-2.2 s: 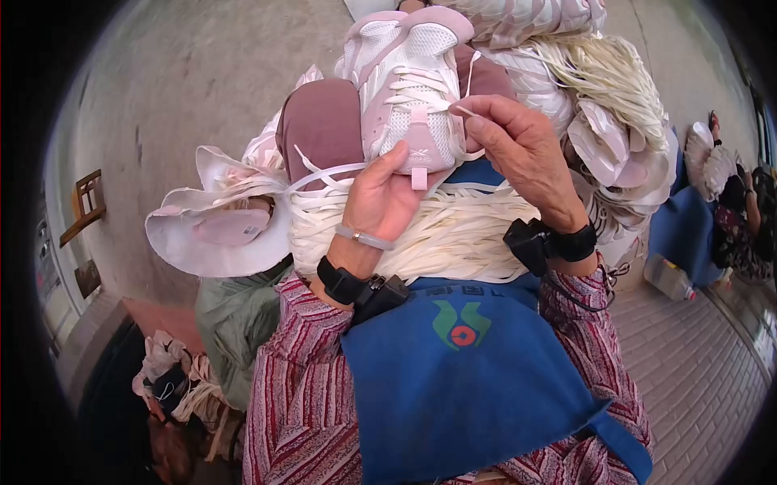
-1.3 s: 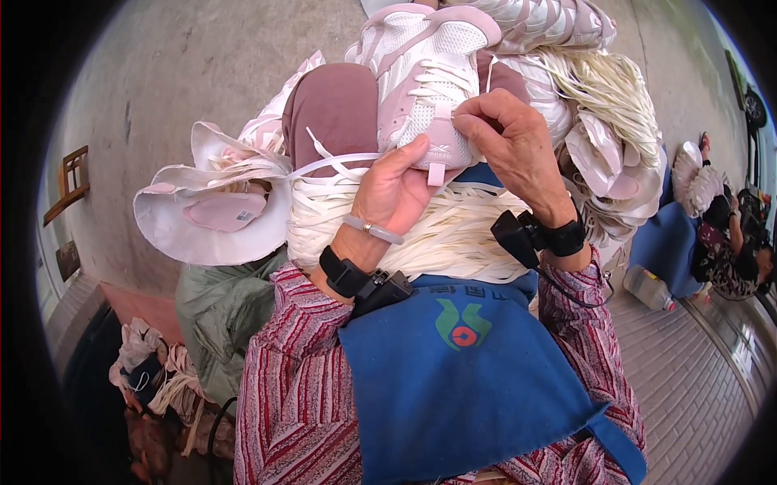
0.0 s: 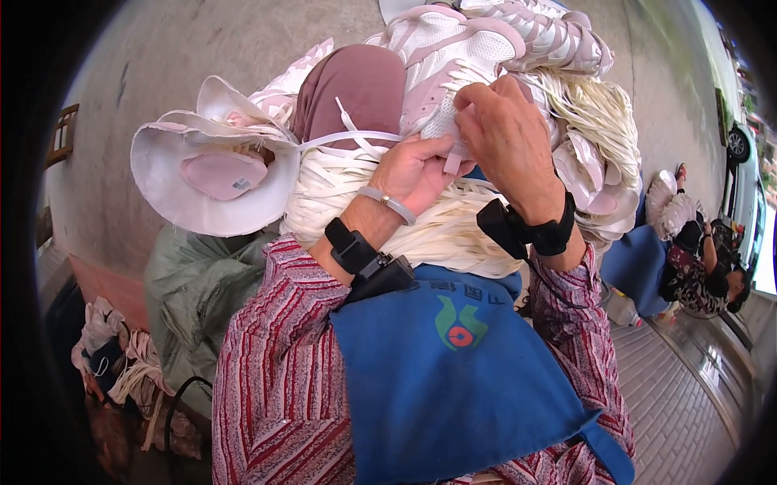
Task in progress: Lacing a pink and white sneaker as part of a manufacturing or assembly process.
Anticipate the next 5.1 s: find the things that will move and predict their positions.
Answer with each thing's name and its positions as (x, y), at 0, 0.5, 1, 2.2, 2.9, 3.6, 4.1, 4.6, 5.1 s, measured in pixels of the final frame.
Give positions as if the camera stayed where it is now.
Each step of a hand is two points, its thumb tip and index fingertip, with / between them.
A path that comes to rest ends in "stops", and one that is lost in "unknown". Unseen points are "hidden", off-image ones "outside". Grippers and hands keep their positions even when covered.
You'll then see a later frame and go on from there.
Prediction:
pink and white sneaker upper: (452, 80) (453, 80) (447, 81) (450, 84) (449, 86) (471, 96) (466, 94) stops
white shoelace: (464, 80) (464, 78) (459, 76) (464, 79) (462, 81) (459, 117) (456, 104) (459, 102) (465, 107)
left hand: (448, 136)/(461, 122) (452, 136)/(464, 128) (444, 131)/(463, 126) (438, 130)/(461, 127) (440, 128)/(463, 125) (429, 134)/(426, 146) (205, 127)/(220, 165) (173, 118)/(199, 90) (144, 138)/(156, 116)
right hand: (467, 112)/(466, 107) (466, 114)/(472, 108) (468, 115)/(469, 105) (468, 106)/(470, 106) (467, 110)/(469, 105) (276, 322)/(278, 290) (505, 107)/(505, 91) (502, 104)/(506, 95) (485, 126)/(489, 123)

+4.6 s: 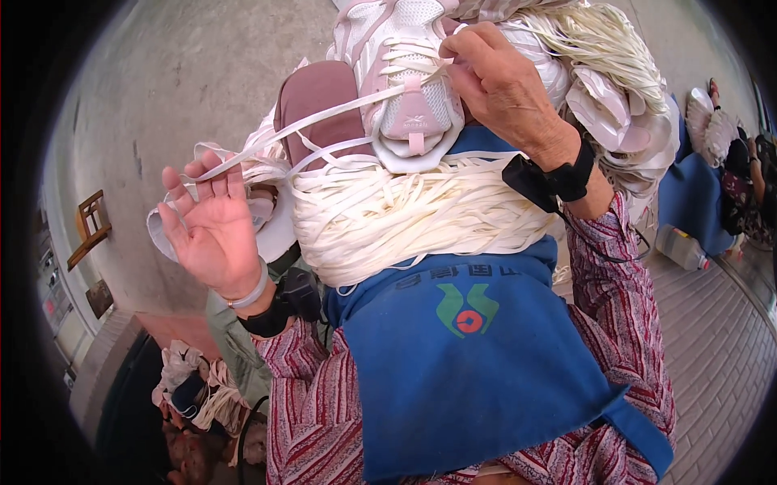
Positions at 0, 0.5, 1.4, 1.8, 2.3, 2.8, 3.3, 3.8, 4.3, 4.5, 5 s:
pink and white sneaker upper: (410, 73) (412, 72) (406, 63) (403, 59) (404, 61) (412, 67) (409, 68) (418, 57) (415, 67) (416, 64) (409, 69)
white shoelace: (391, 87) (400, 89) (405, 73) (405, 73) (404, 68) (416, 73) (414, 70) (409, 71) (404, 81) stops
left hand: (165, 203)/(173, 178) (151, 224)/(152, 209) (415, 113)/(411, 96) (412, 114)/(407, 113) (392, 97)/(403, 85) (405, 102)/(400, 104) (406, 123)/(403, 117) (375, 102)/(373, 99) (321, 128)/(320, 127) (268, 138)/(268, 130) (268, 143)/(261, 128)
right hand: (452, 66)/(451, 55) (448, 94)/(450, 90) (439, 105)/(430, 95) (435, 100)/(425, 91) (420, 87)/(413, 93) (456, 74)/(444, 75) (469, 77)/(460, 80) (421, 113)/(422, 106) (445, 92)/(447, 90) (434, 90)/(431, 83) (450, 72)/(440, 57)

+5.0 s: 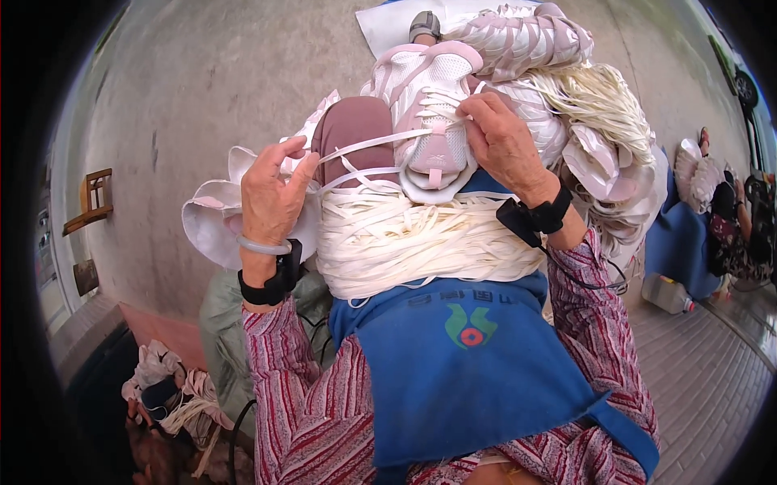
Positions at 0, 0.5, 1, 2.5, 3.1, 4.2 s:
left hand: (309, 158)/(304, 144) (414, 138)/(410, 127) (423, 131)/(416, 123) (419, 124)/(419, 118) (424, 134)/(421, 126) (419, 145)/(427, 134)
right hand: (469, 123)/(463, 109) (469, 112)/(464, 98) (478, 157)/(477, 146) (466, 145)/(476, 158) (455, 154)/(466, 149) (468, 142)/(465, 135)

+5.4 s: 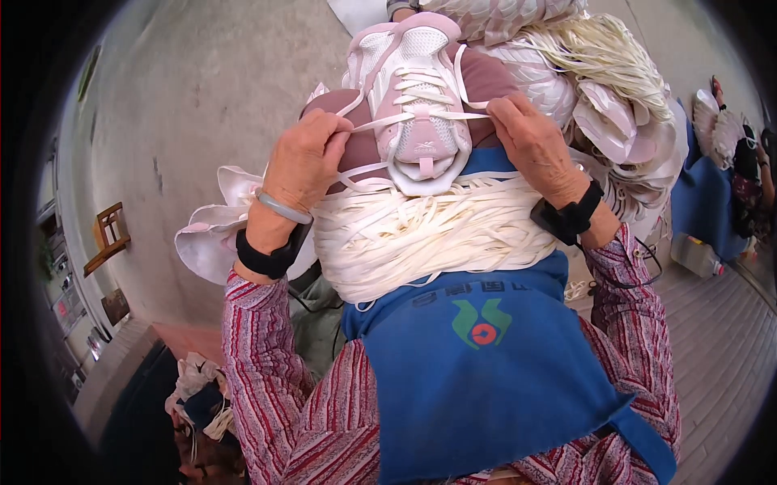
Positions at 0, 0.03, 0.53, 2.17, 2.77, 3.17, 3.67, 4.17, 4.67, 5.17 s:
white shoelace: (420, 104) (422, 101) (415, 104) (415, 98) (418, 97) (416, 97) (416, 91) (417, 90) (414, 88) (407, 94)
left hand: (347, 133)/(352, 122) (345, 131)/(349, 121) (160, 137)/(169, 108) (369, 118)/(374, 112) (374, 113)/(370, 105) (379, 122)/(372, 107) (378, 129)/(374, 105) (381, 125)/(378, 113) (384, 125)/(377, 111) (386, 128)/(378, 114)
right hand: (498, 124)/(492, 116) (501, 120)/(497, 113) (550, 96)/(534, 90) (489, 127)/(482, 123) (464, 112)/(466, 109) (458, 113)/(461, 108) (460, 127)/(471, 111) (461, 123)/(461, 101) (455, 120)/(455, 115) (375, 192)/(378, 186)

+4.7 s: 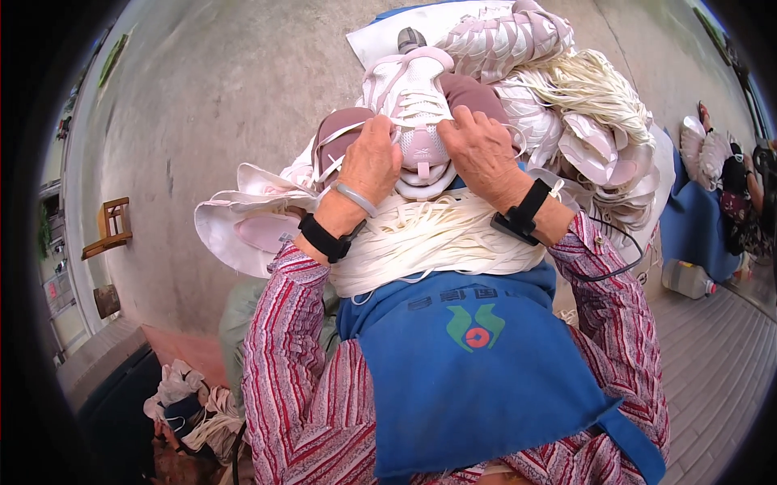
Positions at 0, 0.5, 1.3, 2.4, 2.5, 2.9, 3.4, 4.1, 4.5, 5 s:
white shoelace: (420, 114) (414, 117) (414, 130) stops
left hand: (393, 144)/(387, 132) (394, 147)/(388, 134) (399, 156)/(396, 173) (408, 176)/(404, 178) (401, 166)/(399, 169) (390, 122)/(376, 127) (376, 133)/(370, 141) (379, 137)/(377, 135) (371, 117)/(377, 128) (374, 121)/(363, 127)
right hand: (454, 143)/(453, 139) (383, 195)/(385, 190) (440, 190)/(443, 191) (435, 184)/(432, 177) (428, 179)/(429, 160) (435, 182)/(435, 169) (427, 193)/(425, 164) (406, 208)/(418, 203) (410, 211)/(418, 207) (410, 206)/(414, 196)

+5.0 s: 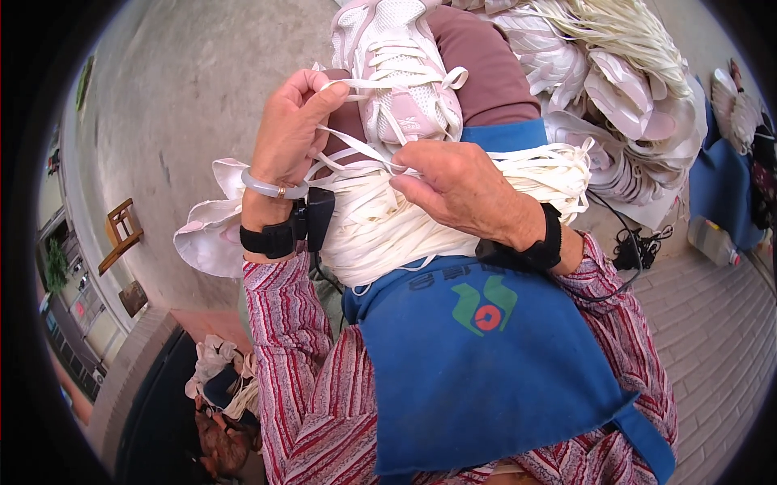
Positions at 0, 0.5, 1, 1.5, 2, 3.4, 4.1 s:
white shoelace: (396, 82) (393, 86) (400, 86) (402, 87) (390, 102) (409, 99) (417, 85)
left hand: (343, 84)/(332, 93) (340, 98)/(325, 96) (333, 114)/(328, 117) (367, 165)/(389, 163) (350, 151)/(366, 156) (269, 146)/(285, 143) (299, 130)/(317, 131)
right hand: (399, 184)/(404, 170) (392, 192)/(395, 157) (462, 104)/(467, 87) (340, 302)/(344, 283) (325, 301)/(326, 280) (622, 89)/(567, 98) (469, 44)/(457, 32)

